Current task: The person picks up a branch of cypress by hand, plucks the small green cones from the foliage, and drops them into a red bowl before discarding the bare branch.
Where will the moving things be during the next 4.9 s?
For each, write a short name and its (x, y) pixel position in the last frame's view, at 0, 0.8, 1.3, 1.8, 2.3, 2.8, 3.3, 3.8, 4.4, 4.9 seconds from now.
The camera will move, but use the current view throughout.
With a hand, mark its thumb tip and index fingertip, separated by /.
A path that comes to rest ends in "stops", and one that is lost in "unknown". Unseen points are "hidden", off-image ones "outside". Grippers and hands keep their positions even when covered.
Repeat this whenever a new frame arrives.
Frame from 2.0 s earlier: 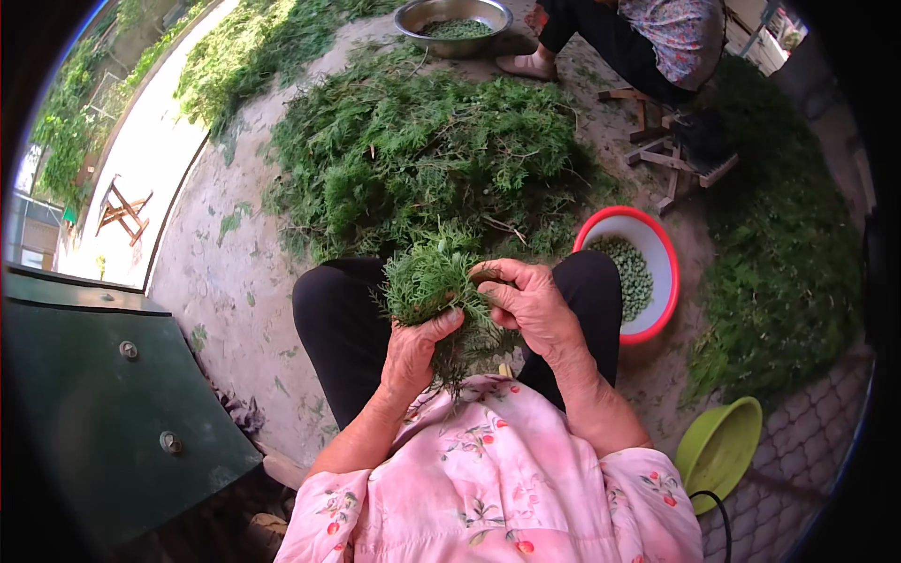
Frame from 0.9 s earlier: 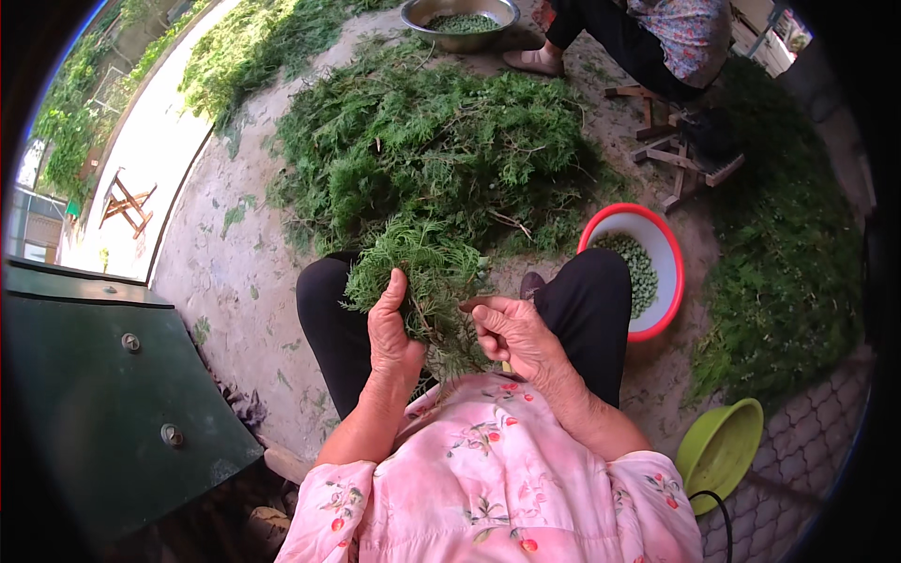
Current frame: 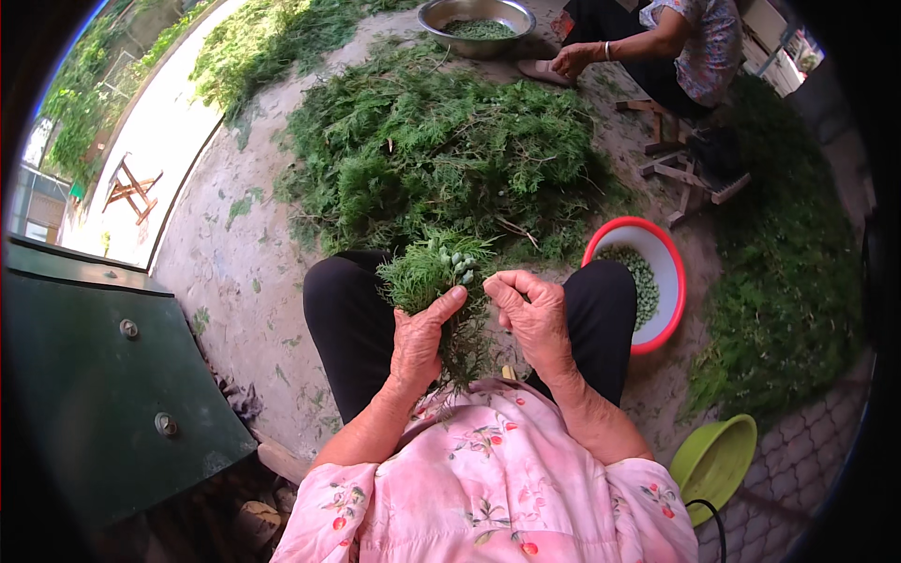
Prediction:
cypress branch: (442, 293) (451, 293) (457, 294) (460, 295) (452, 291) (458, 297) (473, 296) stops
handful of small green cones: hidden (504, 276) (508, 276) (511, 277) (530, 277) (647, 259) hidden hidden hidden hidden
left hand: (463, 291)/(452, 275) (472, 297)/(470, 278) (480, 304)/(474, 285) (480, 298)/(478, 281) (467, 313)/(455, 280) (458, 328)/(476, 297) (496, 303)/(488, 282) (499, 306)/(495, 288) stops
right hand: (488, 285)/(487, 286) (513, 270)/(506, 270) (495, 274)/(492, 264) (495, 288)/(495, 268) (503, 277)/(508, 265) (657, 251)/(651, 240) (715, 277)/(709, 283) (502, 300)/(509, 278) (548, 278)/(541, 270) (519, 292)/(516, 280)

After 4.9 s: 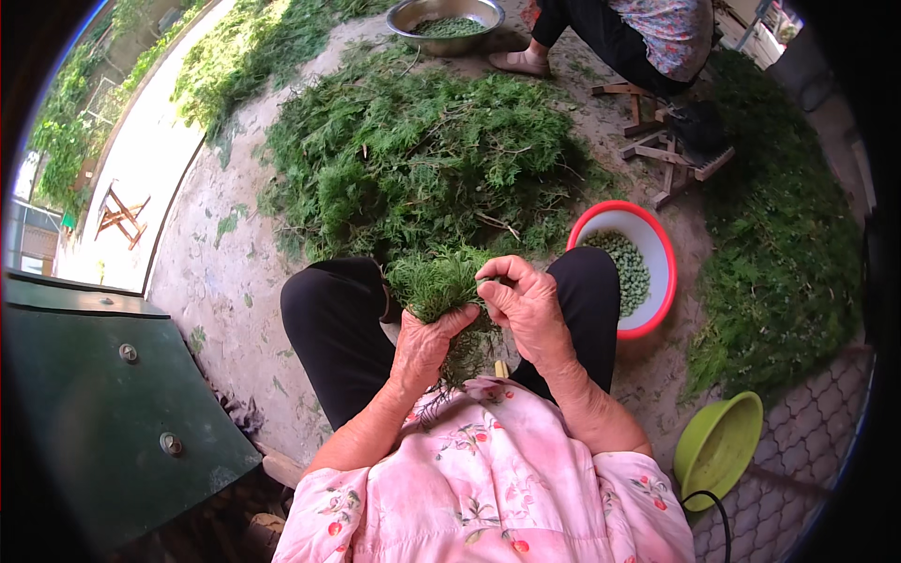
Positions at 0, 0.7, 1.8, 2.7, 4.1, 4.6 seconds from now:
cypress branch: (445, 298) (440, 286) (442, 272) (460, 282) (466, 294) (471, 292)
left hand: (473, 307)/(469, 289) (460, 308)/(453, 291) (436, 292)/(428, 246) (479, 325)/(464, 304) (478, 293)/(476, 283) (469, 285)/(478, 286)
right hand: (487, 285)/(484, 273) (665, 258)/(669, 248) (535, 269)/(538, 259) (483, 309)/(479, 290) (490, 292)/(493, 284) (512, 281)/(525, 255)

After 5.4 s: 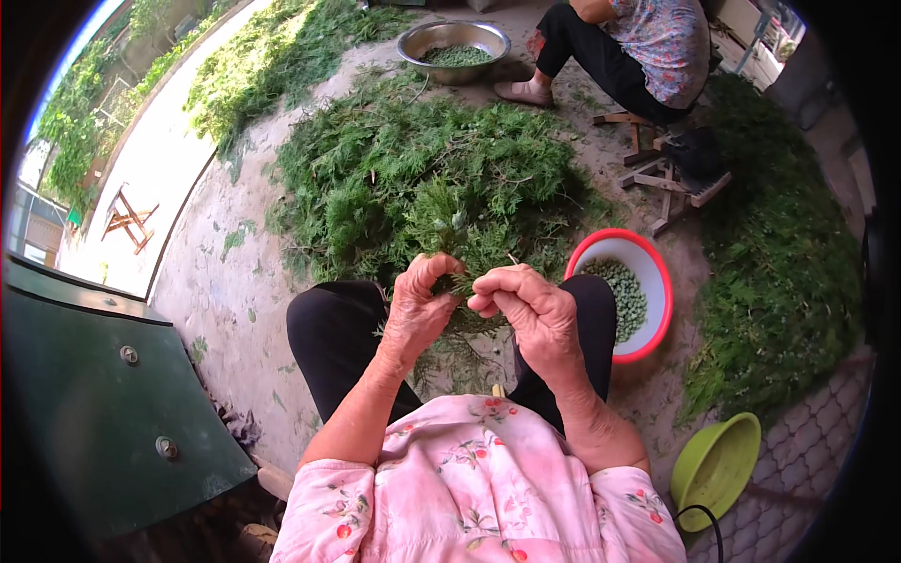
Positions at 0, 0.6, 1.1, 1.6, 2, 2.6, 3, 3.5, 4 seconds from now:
cypress branch: (460, 274) (471, 329) (473, 337) (468, 340) (467, 340) (470, 341) (469, 341) (478, 344) (483, 345)
left hand: (463, 294)/(455, 284) (474, 337)/(472, 332) (476, 337)/(465, 320) (472, 325)/(468, 327) (467, 320)/(465, 331) (470, 317)/(469, 330) (464, 318)/(460, 333) (472, 325)/(469, 342) (477, 327)/(467, 348)
right hand: (501, 291)/(487, 282) (495, 294)/(491, 302) (487, 306)/(485, 308) (480, 312)/(478, 310) (499, 305)/(493, 305) (483, 310)/(482, 306) (514, 296)/(506, 296) (494, 297)/(494, 299) (505, 299)/(499, 288)

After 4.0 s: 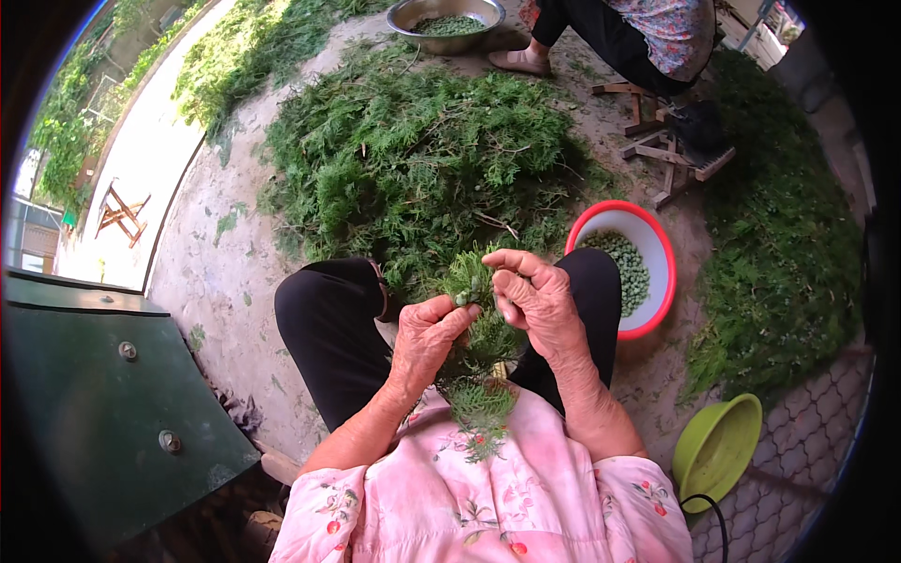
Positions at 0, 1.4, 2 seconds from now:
left hand: (472, 307)/(463, 330) (485, 316)/(465, 331) (484, 312)/(479, 320)
right hand: (501, 277)/(494, 265) (481, 319)/(479, 299) (492, 309)/(492, 289)

